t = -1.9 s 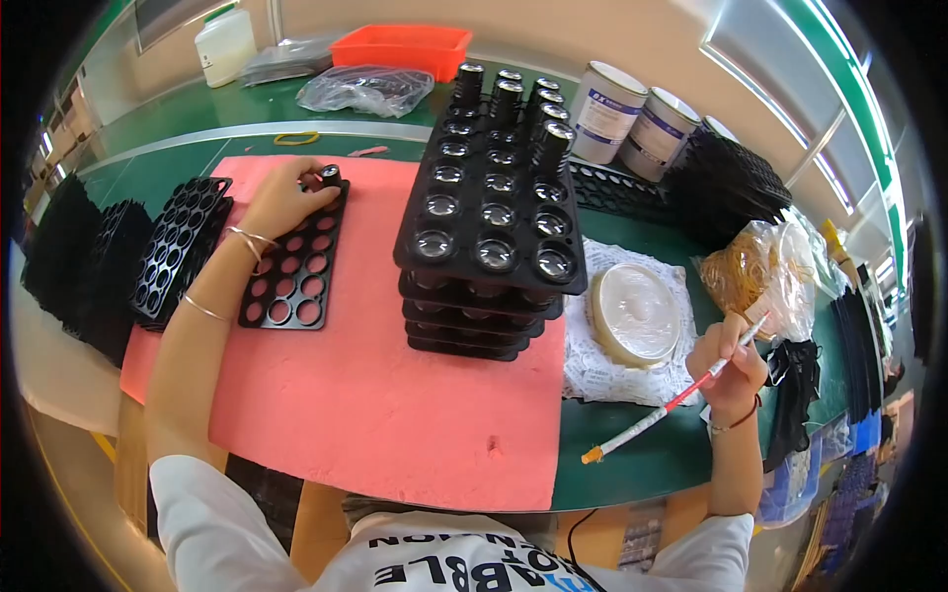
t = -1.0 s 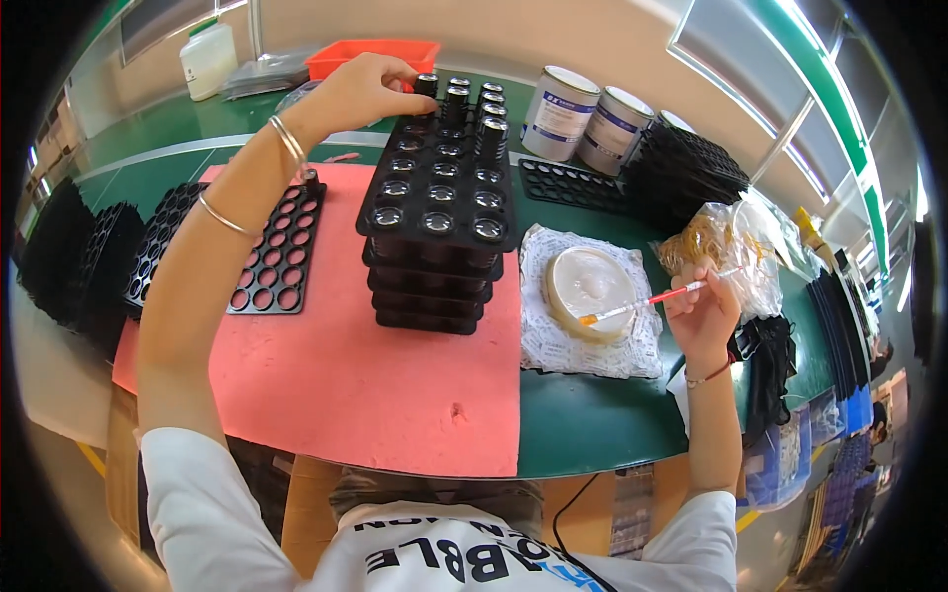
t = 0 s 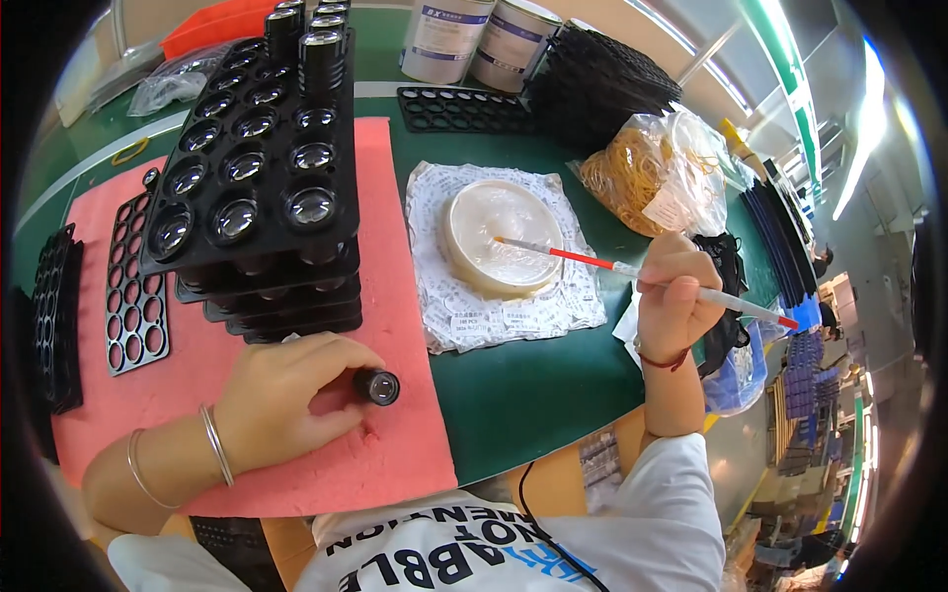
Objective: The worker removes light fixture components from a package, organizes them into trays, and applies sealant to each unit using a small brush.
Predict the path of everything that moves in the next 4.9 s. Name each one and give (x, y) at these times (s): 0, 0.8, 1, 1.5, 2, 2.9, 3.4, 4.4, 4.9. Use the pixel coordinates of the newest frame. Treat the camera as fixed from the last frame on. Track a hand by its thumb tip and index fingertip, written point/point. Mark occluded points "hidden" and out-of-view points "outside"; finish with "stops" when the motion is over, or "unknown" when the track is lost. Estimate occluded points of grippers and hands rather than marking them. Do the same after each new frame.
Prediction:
small red-handled brush: (640, 274) (585, 327) (575, 332) (564, 319) (574, 304) (597, 263) (597, 263) (648, 246) (626, 236)
black cylindrical lens unit: (376, 386) (382, 355) (383, 357) (385, 358) (390, 358) (131, 162) (144, 185) hidden hidden
black cylindrical lens unit: (281, 33) (281, 33) (281, 33) (281, 33) (281, 33) (281, 33) (281, 33) (275, 16) (387, 397)
left hand: (360, 406)/(372, 369) (378, 395)/(350, 376) (379, 399)/(353, 377) (378, 402)/(357, 375) (370, 398)/(379, 354) (135, 178)/(130, 164) (148, 203)/(140, 191) (262, 39)/(247, 21) (378, 426)/(378, 382)
right hand: (684, 276)/(656, 278) (719, 279)/(683, 295) (715, 297)/(673, 308) (687, 292)/(654, 297) (696, 277)/(660, 286) (688, 221)/(666, 242) (689, 218)/(665, 241) (691, 231)/(653, 240) (691, 213)/(650, 229)

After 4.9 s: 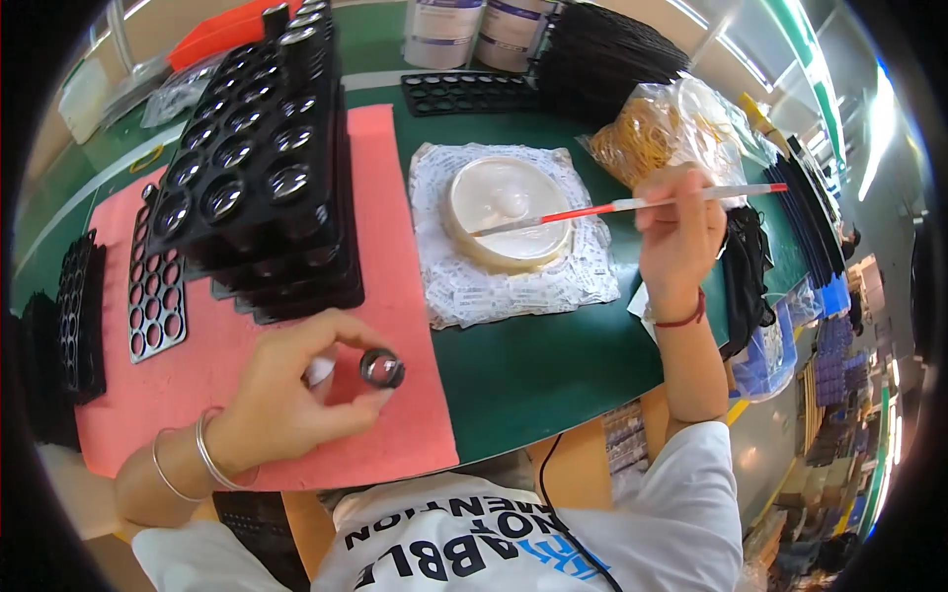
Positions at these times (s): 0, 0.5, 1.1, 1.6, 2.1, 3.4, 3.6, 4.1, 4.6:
small red-handled brush: (630, 204) (568, 287) (562, 270) (602, 229) (604, 229) (594, 208) (593, 207) (593, 207) (598, 198)
black cylindrical lens unit: (382, 369) (396, 324) (399, 326) (245, 339) (113, 170) (142, 196) (141, 199) stops
left hand: (375, 399)/(376, 355) (378, 362)/(370, 331) (379, 365)/(379, 327) (202, 359)/(191, 286) (124, 172)/(112, 173) (151, 202)/(137, 209) (150, 204)/(136, 211) (152, 208)/(140, 207) (141, 164)/(130, 152)
right hand: (696, 177)/(654, 196) (709, 230)/(671, 252) (687, 236)/(648, 248) (711, 189)/(684, 212) (706, 185)/(682, 209) (690, 176)/(662, 188) (690, 177)/(659, 188) (689, 176)/(659, 189) (684, 168)/(657, 180)

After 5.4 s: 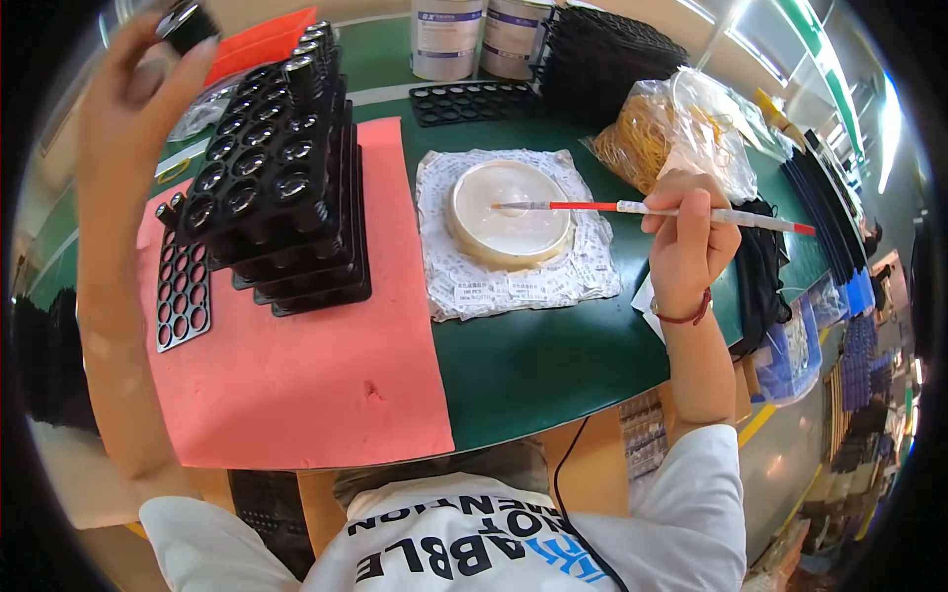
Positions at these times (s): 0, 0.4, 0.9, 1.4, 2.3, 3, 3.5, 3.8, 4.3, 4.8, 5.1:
small red-handled brush: (652, 209) (627, 209) (570, 263) (553, 258) (580, 233) (576, 244) (578, 235) stops
black cylindrical lens unit: (187, 28) (378, 367) (369, 310) (374, 308) (199, 311) (186, 209) (183, 213) stops
left hand: (195, 67)/(173, 40) (368, 399)/(359, 351) (378, 343)/(382, 319) (379, 342)/(384, 314) (200, 331)/(206, 297) (197, 220)/(182, 223) stops
right hand: (695, 187)/(656, 201) (686, 181)/(644, 205) (702, 197)/(664, 221) (684, 212)/(637, 231) (685, 183)/(650, 209) (675, 190)/(644, 217) (678, 186)/(641, 208) (678, 185)/(642, 211) (673, 187)/(638, 212) stops

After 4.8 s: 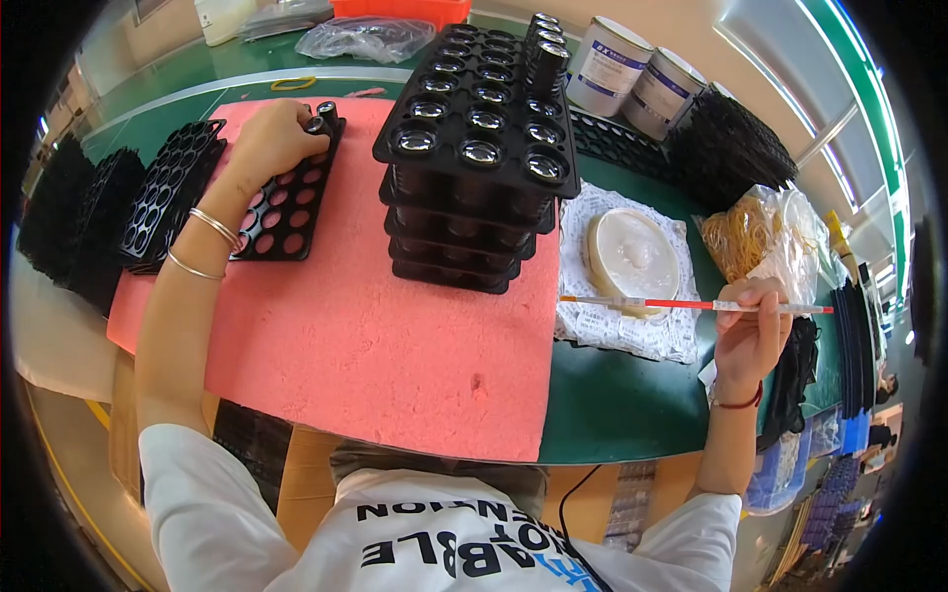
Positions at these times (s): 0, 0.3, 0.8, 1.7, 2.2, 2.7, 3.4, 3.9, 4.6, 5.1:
left hand: (320, 142)/(303, 139) (320, 140)/(303, 139) (320, 141)/(300, 142) (323, 142)/(298, 144) (324, 142)/(301, 140) (324, 142)/(300, 140) (307, 150)/(279, 148) (320, 142)/(292, 143) (317, 140)/(297, 142) (327, 138)/(305, 139)

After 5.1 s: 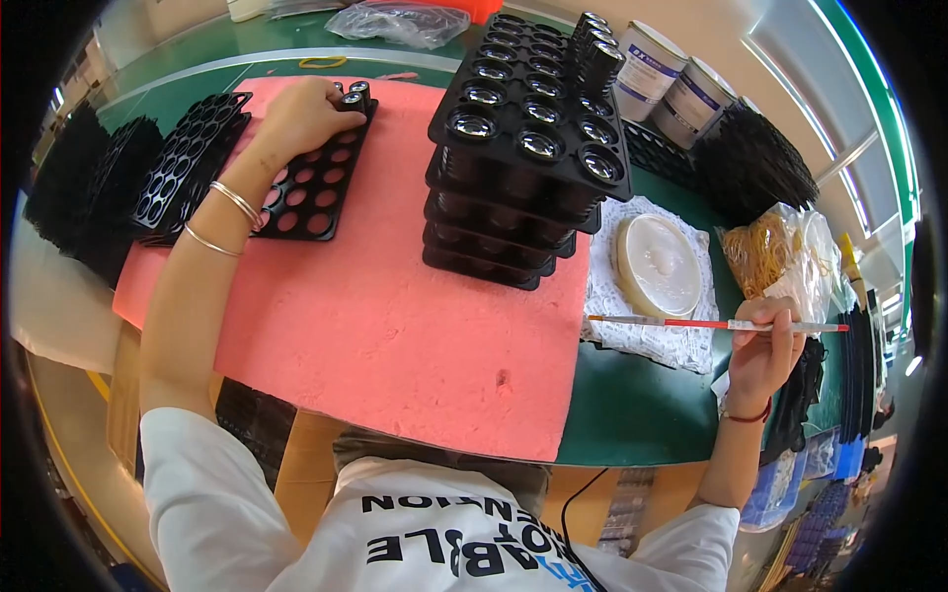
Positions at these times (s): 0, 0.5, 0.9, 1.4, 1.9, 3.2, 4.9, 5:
small red-handled brush: (718, 324) (719, 324) (720, 326) (718, 325) (723, 324) (765, 325) (696, 317) (696, 316)
black cylindrical lens unit: (353, 104) (353, 106) (351, 108) (366, 121) stops
black cylindrical lens unit: (603, 68) (603, 68) (603, 68) (603, 68) (603, 68) (530, 373) (556, 302) (556, 301)
left hand: (357, 120)/(333, 119) (355, 122)/(334, 119) (353, 128)/(336, 123) (362, 139)/(345, 138) (297, 167)/(268, 154) (502, 387)/(546, 356) (557, 333)/(544, 309) (557, 332)/(544, 308)

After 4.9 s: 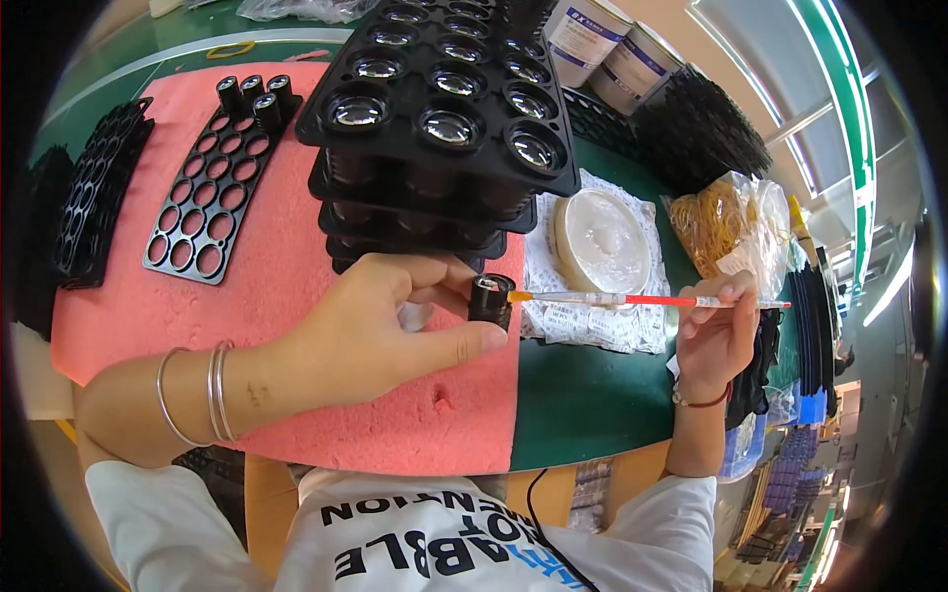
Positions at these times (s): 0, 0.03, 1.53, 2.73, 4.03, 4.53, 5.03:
small red-handled brush: (649, 300) (649, 300) (656, 300) (658, 310) (653, 319) (645, 325) (639, 329)
black cylindrical lens unit: (490, 302) (490, 301) (496, 325) (496, 325) (494, 319) (486, 318) (483, 319)
left hand: (493, 343)/(477, 311) (494, 343)/(477, 310) (490, 369)/(488, 330) (492, 366)/(484, 335) (494, 356)/(486, 326) (498, 362)/(470, 323) (497, 364)/(451, 326)
right hand: (756, 290)/(724, 298) (756, 290)/(724, 298) (751, 285)/(717, 296) (752, 283)/(721, 297) (753, 279)/(729, 297) (745, 307)/(724, 312) (745, 312)/(718, 317)

